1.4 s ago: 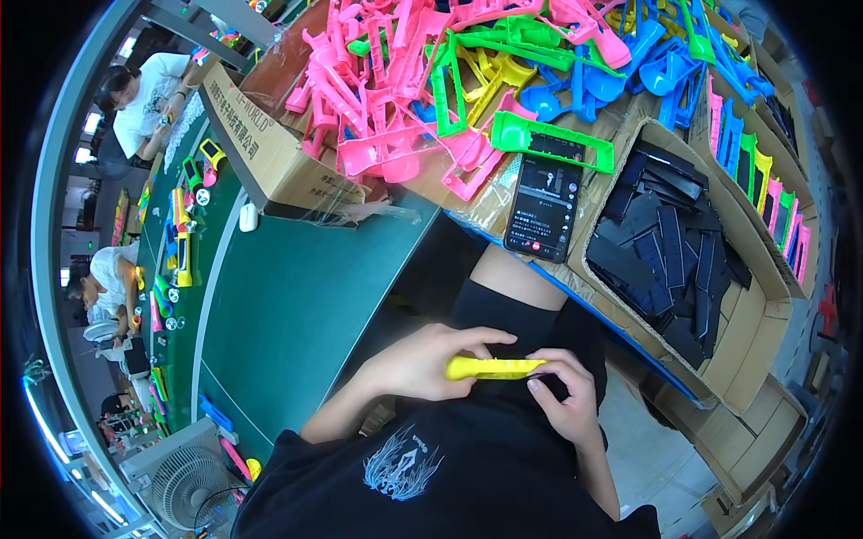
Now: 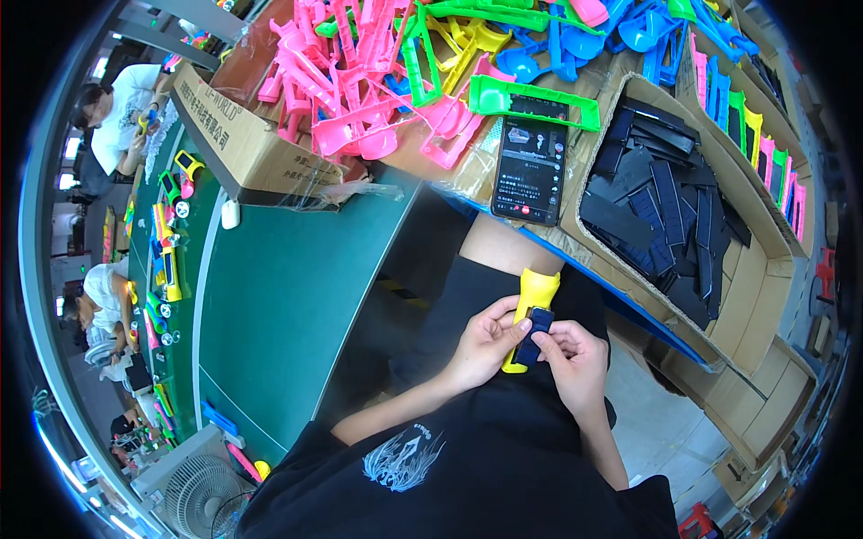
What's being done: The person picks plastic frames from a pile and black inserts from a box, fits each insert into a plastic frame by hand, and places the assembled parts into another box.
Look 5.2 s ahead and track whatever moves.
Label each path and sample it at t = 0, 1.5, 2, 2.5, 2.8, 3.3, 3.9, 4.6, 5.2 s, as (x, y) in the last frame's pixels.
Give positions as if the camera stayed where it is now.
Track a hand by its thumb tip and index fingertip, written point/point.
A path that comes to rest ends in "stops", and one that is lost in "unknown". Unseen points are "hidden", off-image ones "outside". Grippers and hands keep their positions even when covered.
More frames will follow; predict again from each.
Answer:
yellow plastic frame: (529, 315) (542, 335) (548, 339) (539, 335) (535, 331) (541, 333) (649, 325) (763, 139) (753, 136)
black solar panel insert: (533, 337) (535, 348) (540, 353) (534, 347) (530, 341) (536, 346) (633, 345) (760, 146) hidden
green plastic frame: (534, 104) (534, 104) (534, 104) (534, 104) (534, 104) (534, 104) (542, 106) (454, 200) (523, 319)
left hand: (526, 324)/(536, 300) (536, 346)/(541, 325) (535, 351)/(551, 329) (530, 347)/(534, 319) (531, 356)/(537, 327) (537, 363)/(543, 326) (507, 112)/(519, 101) (405, 195)/(460, 176) (511, 305)/(536, 287)
right hand: (538, 336)/(541, 334) (546, 336)/(558, 319) (536, 343)/(555, 329) (530, 368)/(543, 350) (523, 376)/(534, 366) (524, 378)/(539, 366) (617, 393)/(634, 371) (754, 138)/(767, 139) (638, 254)/(659, 243)

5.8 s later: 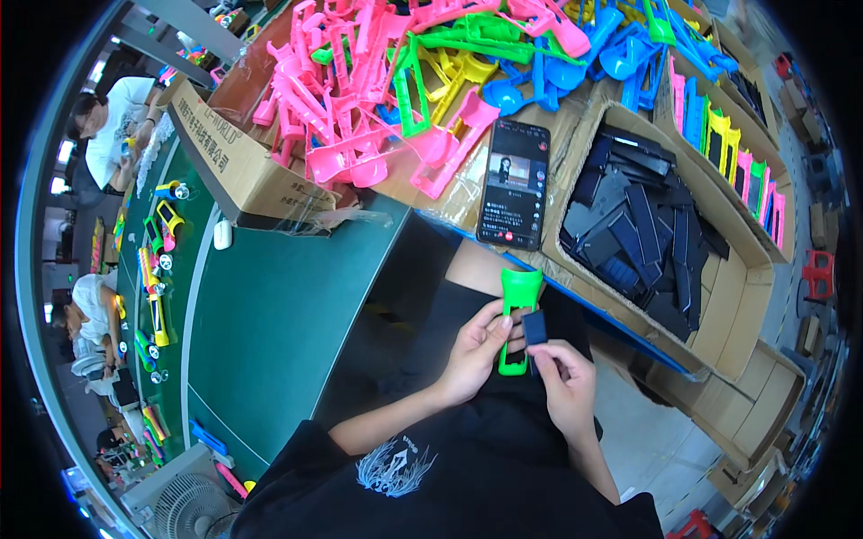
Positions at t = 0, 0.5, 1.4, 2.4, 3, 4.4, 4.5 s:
green plastic frame: (518, 321) (519, 321) (516, 322) (524, 340) (526, 343) (534, 363) (539, 362)
black solar panel insert: (535, 331) (522, 334) (516, 333) (518, 353) (517, 357) (524, 381) (527, 381)
left hand: (508, 321)/(522, 302) (510, 323)/(522, 303) (510, 332)/(516, 308) (516, 346)/(524, 316) (511, 348)/(519, 329) (520, 366)/(536, 353) (522, 369)/(537, 352)
right hand: (528, 366)/(530, 349) (520, 354)/(532, 334) (512, 352)/(528, 340) (525, 347)/(543, 319) (516, 346)/(536, 334) (528, 363)/(540, 336) (532, 360)/(545, 337)

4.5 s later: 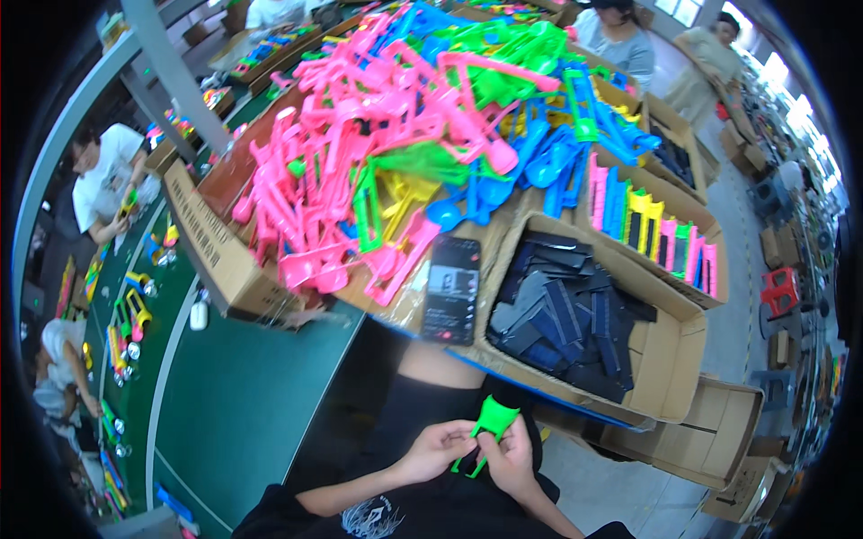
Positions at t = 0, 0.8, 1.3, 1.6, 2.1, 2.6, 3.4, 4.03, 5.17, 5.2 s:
green plastic frame: (485, 435) (488, 434) (482, 428) (468, 431) (462, 424) (675, 265) (653, 230) stops
black solar panel insert: (476, 451) (482, 446) (478, 440) (464, 442) (459, 434) (667, 279) (651, 236) stops
pink plastic frame: (402, 259) (402, 259) (402, 259) (402, 259) (402, 259) (402, 259) (368, 333) (380, 353) (449, 344) (449, 344)
black solar panel insert: hidden hidden hidden hidden hidden hidden hidden (616, 298) (455, 364) (454, 365)
left hand: (472, 443)/(485, 429) (477, 444)/(482, 432) (475, 439)/(477, 420) (469, 448)/(468, 423) (464, 443)/(455, 414) (369, 281)/(364, 266) (375, 353)/(374, 346) (359, 362)/(388, 364) (446, 362)/(451, 336) (449, 363)/(452, 336)
right hand: (480, 435)/(490, 415) (485, 435)/(491, 429) (478, 460)/(479, 446) (465, 466)/(471, 459) (458, 460)/(470, 452) (662, 302)/(671, 310) (594, 301)/(603, 272) (614, 294)/(611, 282) (470, 382)/(473, 369) (470, 381)/(473, 369)

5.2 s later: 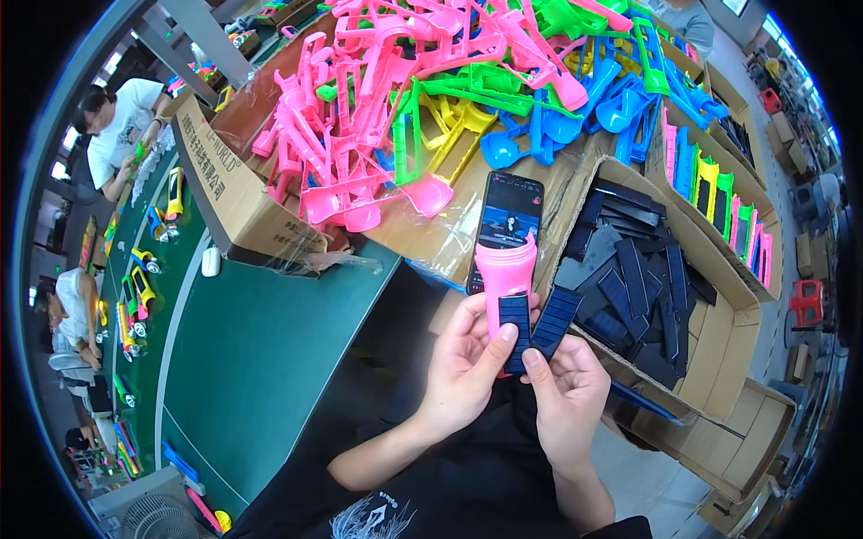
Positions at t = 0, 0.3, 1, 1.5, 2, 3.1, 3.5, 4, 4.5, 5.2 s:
pink plastic frame: (507, 305) (491, 316) (475, 348) (474, 346) (472, 355) (490, 376) (472, 370) (481, 384) (774, 258) (737, 224)
black solar panel insert: (514, 331) (497, 339) (477, 369) (480, 361) (472, 371) (483, 385) (468, 384) (476, 397) (764, 265) (734, 231)
black solar panel insert: (553, 325) (528, 337) (519, 376) (523, 382) (517, 380) (521, 396) (505, 414) (507, 422) (610, 379) (731, 296)
pink plastic frame: (396, 202) (396, 202) (396, 202) (396, 202) (396, 202) (396, 202) (396, 202) (396, 202) (384, 203) (362, 187)
green plastic frame: (407, 136) (407, 136) (407, 136) (407, 136) (407, 136) (407, 136) (407, 136) (407, 136) (407, 136) (385, 126)
left hand: (509, 329)/(514, 295) (491, 333)/(496, 307) (475, 363)/(482, 341) (471, 362)/(479, 338) (469, 368)/(476, 341) (481, 389)/(484, 367) (467, 392)/(471, 360) (479, 412)/(479, 371) (410, 234)/(417, 205) (362, 198)/(364, 193)
right hand: (531, 353)/(534, 338) (513, 363)/(521, 352) (494, 372)/(499, 364) (486, 367)/(494, 368) (483, 367)/(500, 346) (489, 383)/(510, 363) (473, 418)/(484, 404) (473, 421)/(488, 411) (759, 288)/(763, 293) (746, 261)/(723, 285)

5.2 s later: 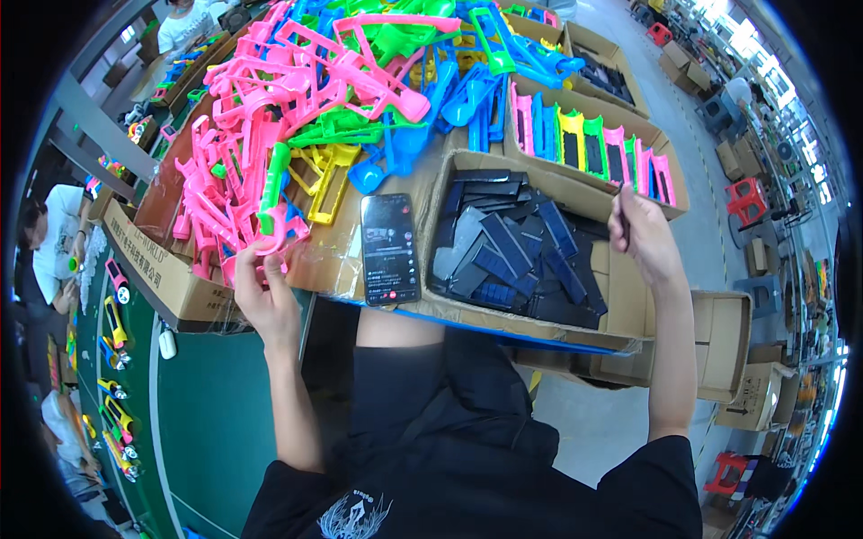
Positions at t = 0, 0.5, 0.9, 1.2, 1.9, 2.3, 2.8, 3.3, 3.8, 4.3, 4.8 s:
black solar panel insert: (623, 222) (483, 359) (428, 379) (422, 384) (418, 390) (424, 403) (423, 404) (426, 402) (432, 374) stops
pink plastic frame: (267, 243) (334, 364) (390, 396) (383, 388) (379, 391) (388, 397) (392, 400) (394, 399) (396, 409) (398, 405) (402, 403)
green plastic frame: (274, 186) (305, 240) stops
left hand: (270, 251)/(271, 247) (276, 363)/(294, 341) (364, 359)/(399, 353) (402, 367)/(399, 356) (392, 374)/(402, 365) (408, 399)/(412, 376) (403, 397)/(416, 366) (411, 396)/(419, 368) (425, 415)/(407, 390) (425, 417)/(412, 389) (426, 418)/(417, 386)
right hand: (626, 186)/(613, 215) (485, 368)/(476, 355) (430, 383)/(420, 372) (424, 391)/(415, 378) (421, 394)/(409, 385) (429, 410)/(414, 402) (429, 411)/(414, 404) (433, 409)/(420, 401) (433, 380)/(430, 373) (430, 389)/(425, 379) (429, 393)/(429, 385)

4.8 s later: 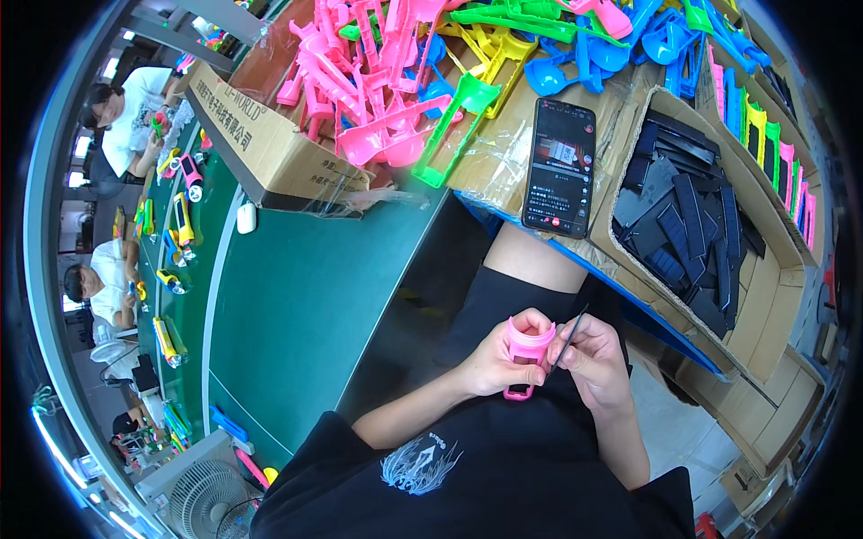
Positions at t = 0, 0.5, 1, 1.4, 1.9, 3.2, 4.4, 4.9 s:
black solar panel insert: (568, 340) (570, 337) (571, 343) (577, 339) (575, 344) (550, 341) (550, 345) (543, 328)
pink plastic frame: (526, 356) (527, 355) (459, 337) (395, 505) (419, 528) (546, 323) (558, 330) (550, 322)
left hand: (547, 381)/(544, 338) (548, 376)/(545, 340) (524, 377)/(478, 302) (411, 491)/(435, 400) (542, 376)/(559, 305) (542, 341)/(546, 308) (547, 341)/(550, 313) (550, 336)/(548, 299)
right hand: (563, 354)/(562, 343) (565, 353)/(564, 340) (573, 354)/(570, 341) (572, 357)/(571, 339) (563, 346)/(562, 328) (547, 353)/(557, 344) (557, 330)/(571, 319) (543, 368)/(555, 355)

